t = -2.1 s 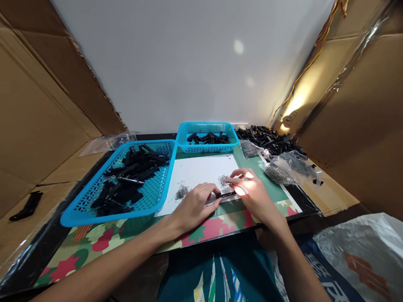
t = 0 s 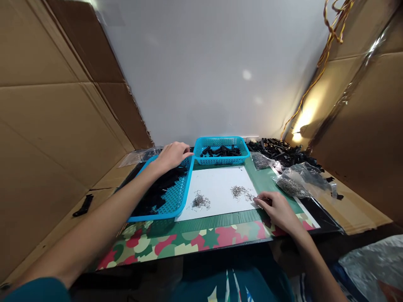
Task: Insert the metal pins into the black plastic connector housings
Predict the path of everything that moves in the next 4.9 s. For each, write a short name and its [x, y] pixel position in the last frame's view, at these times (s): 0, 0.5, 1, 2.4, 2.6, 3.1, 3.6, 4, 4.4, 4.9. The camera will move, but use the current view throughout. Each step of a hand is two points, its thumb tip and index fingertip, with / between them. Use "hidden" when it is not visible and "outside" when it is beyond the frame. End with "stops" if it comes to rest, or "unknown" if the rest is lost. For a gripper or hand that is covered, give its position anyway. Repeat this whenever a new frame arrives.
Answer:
black plastic connector housing: hidden hidden [158, 166] [229, 194] [229, 195] [230, 193] [229, 194] [229, 196] [233, 202] [236, 199]
thin metal pick tool: hidden hidden hidden [252, 190] [249, 192] [246, 194] [250, 198] [253, 202] [256, 205] [262, 200]
left hand: [195, 155]/[187, 158] [173, 184]/[168, 184] [175, 166]/[166, 168] [243, 199]/[242, 198] [245, 204]/[241, 202] [240, 201]/[236, 204] [244, 199]/[240, 203] [241, 202]/[240, 207] [245, 212]/[243, 209] [240, 202]/[243, 204]
right hand: [254, 198]/[258, 207] [254, 202]/[257, 208] [257, 202]/[259, 207] [244, 199]/[246, 196] [242, 200]/[246, 198] [234, 200]/[242, 203] [241, 197]/[244, 209] [241, 201]/[245, 214] [248, 206]/[258, 217] [254, 198]/[260, 209]

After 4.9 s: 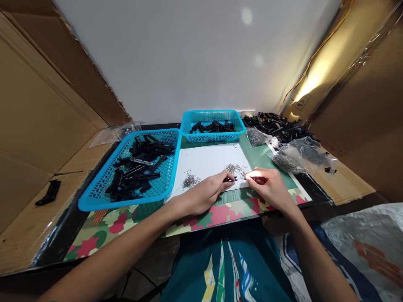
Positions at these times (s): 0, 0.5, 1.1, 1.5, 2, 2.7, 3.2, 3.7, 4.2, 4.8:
black plastic connector housing: [229, 180] [233, 183] [233, 183] [233, 186] [233, 185] [221, 164] [186, 142] [191, 145] [212, 157] [223, 163]
thin metal pick tool: [256, 179] [249, 180] [254, 176] [257, 173] [250, 171] hidden hidden hidden [230, 162] [249, 176]
left hand: [233, 183]/[235, 184] [235, 190]/[231, 191] [232, 191]/[230, 194] [231, 191]/[232, 194] [231, 192]/[231, 194] [223, 171]/[223, 169] [191, 146]/[191, 149] [199, 151]/[202, 154] [218, 163]/[221, 168] [223, 172]/[231, 178]
right hand: [247, 178]/[253, 188] [243, 179]/[256, 189] [248, 181]/[248, 192] [254, 171]/[249, 174] [249, 174]/[246, 182] [249, 169]/[241, 168] [202, 188]/[202, 188] [208, 184]/[207, 187] [226, 164]/[230, 170] [237, 172]/[237, 177]

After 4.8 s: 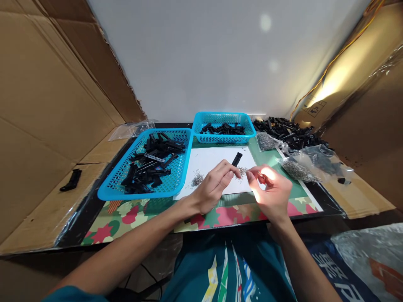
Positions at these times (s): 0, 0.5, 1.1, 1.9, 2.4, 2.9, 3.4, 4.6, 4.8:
black plastic connector housing: [234, 164] [242, 167] [244, 170] [242, 179] [240, 183] [243, 184] [237, 185] hidden hidden
thin metal pick tool: [259, 179] [246, 187] [249, 190] [258, 184] [256, 187] [256, 173] [247, 171] hidden hidden
left hand: [234, 173]/[241, 179] [240, 180]/[241, 158] [239, 183]/[246, 158] [238, 173]/[249, 172] [239, 187]/[239, 182] [239, 188]/[239, 191] [241, 188]/[238, 193] [170, 152]/[166, 150] [171, 165]/[164, 165]
right hand: [248, 173]/[247, 178] [243, 184]/[237, 188] [244, 186]/[238, 186] [256, 181]/[246, 186] [251, 181]/[247, 189] [253, 171]/[244, 171] [241, 175]/[240, 184] [239, 125]/[243, 133] [239, 133]/[240, 132]

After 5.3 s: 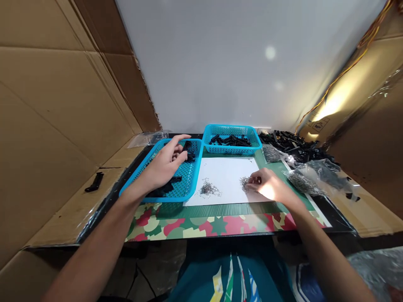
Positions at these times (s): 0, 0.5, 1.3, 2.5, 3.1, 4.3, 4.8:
black plastic connector housing: [184, 150] [233, 176] [236, 181] [238, 183] [238, 183] [241, 184] [247, 195]
thin metal pick tool: hidden hidden [265, 185] [263, 194] [265, 195] [276, 191] [269, 194]
left hand: [189, 152]/[191, 139] [235, 177]/[236, 178] [252, 186]/[249, 184] [253, 188]/[249, 195] [252, 186]/[248, 190] [248, 192]/[249, 173] [250, 199]/[254, 196]
right hand: [247, 185]/[250, 189] [247, 190]/[245, 192] [252, 181]/[253, 184] [255, 192]/[251, 196] [252, 190]/[251, 199] [267, 190]/[265, 192] [262, 191]/[264, 199]

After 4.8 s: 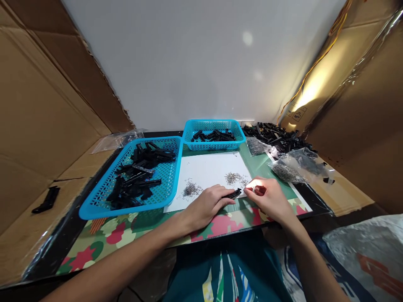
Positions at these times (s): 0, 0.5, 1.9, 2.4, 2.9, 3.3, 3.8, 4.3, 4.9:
right hand: [246, 189]/[249, 196] [244, 189]/[248, 198] [243, 187]/[246, 195] [244, 188]/[251, 199] [243, 188]/[251, 199] [247, 187]/[251, 199] [249, 181]/[245, 185] [248, 182]/[245, 186] [246, 184]/[243, 188]

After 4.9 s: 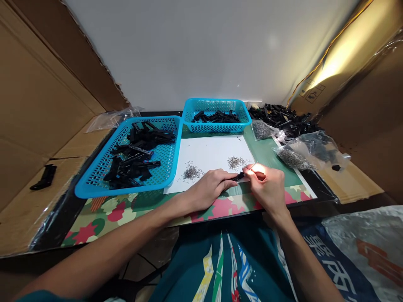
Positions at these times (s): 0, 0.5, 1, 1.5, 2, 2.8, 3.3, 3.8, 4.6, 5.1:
black plastic connector housing: [237, 177] [217, 161] [222, 160] [227, 160] [228, 162] [232, 163] [221, 149] [198, 141] [214, 147] [216, 152]
thin metal pick tool: [253, 170] [243, 184] [247, 179] [244, 177] [248, 179] [253, 185] [248, 180] [244, 175] [237, 166] [242, 174]
left hand: [237, 181]/[240, 186] [226, 162]/[230, 169] [230, 167]/[232, 171] [232, 175]/[234, 176] [231, 174]/[233, 177] [233, 177]/[231, 154] [222, 161]/[222, 144] [201, 156]/[204, 149] [222, 163]/[220, 162] [224, 164]/[220, 169]
right hand: [247, 168]/[244, 173] [235, 185]/[234, 190] [237, 177]/[240, 183] [233, 169]/[237, 176] [234, 172]/[232, 170] [240, 179]/[234, 180] [239, 176]/[238, 183] [214, 175]/[212, 174] [223, 164]/[222, 167] [227, 170]/[224, 172]

